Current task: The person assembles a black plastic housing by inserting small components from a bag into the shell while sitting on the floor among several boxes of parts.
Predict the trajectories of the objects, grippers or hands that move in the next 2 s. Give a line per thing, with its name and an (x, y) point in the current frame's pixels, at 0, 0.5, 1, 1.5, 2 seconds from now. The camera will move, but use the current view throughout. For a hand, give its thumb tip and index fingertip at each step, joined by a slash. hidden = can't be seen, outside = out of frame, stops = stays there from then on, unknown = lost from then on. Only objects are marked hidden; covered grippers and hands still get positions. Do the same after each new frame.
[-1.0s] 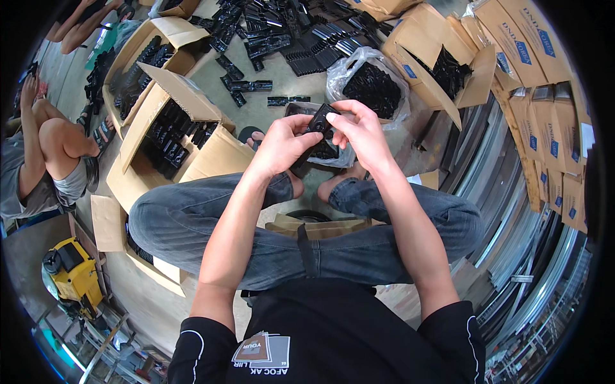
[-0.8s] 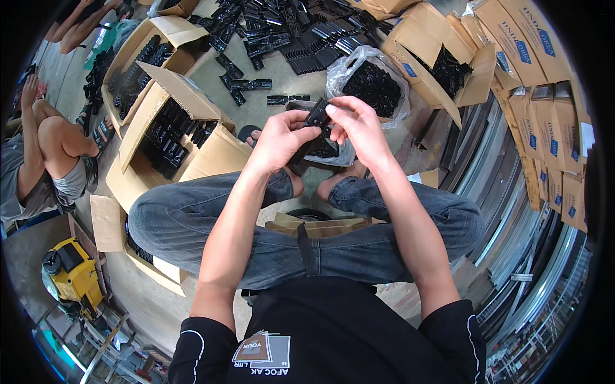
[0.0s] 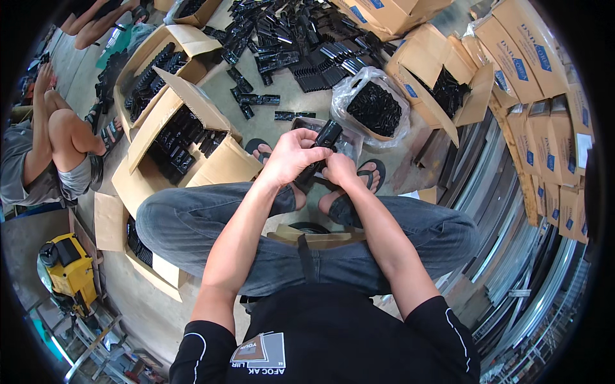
black plastic housing: (318, 152) (307, 134) (308, 141) (307, 138) (311, 142)
left hand: (327, 152)/(324, 142) (317, 129)/(309, 121) (320, 126)/(309, 127) (299, 115)/(312, 125) (310, 123)/(308, 123)
right hand: (328, 170)/(330, 165) (330, 131)/(328, 132) (343, 126)/(339, 127) (334, 129)/(330, 132) (327, 136)/(330, 129)

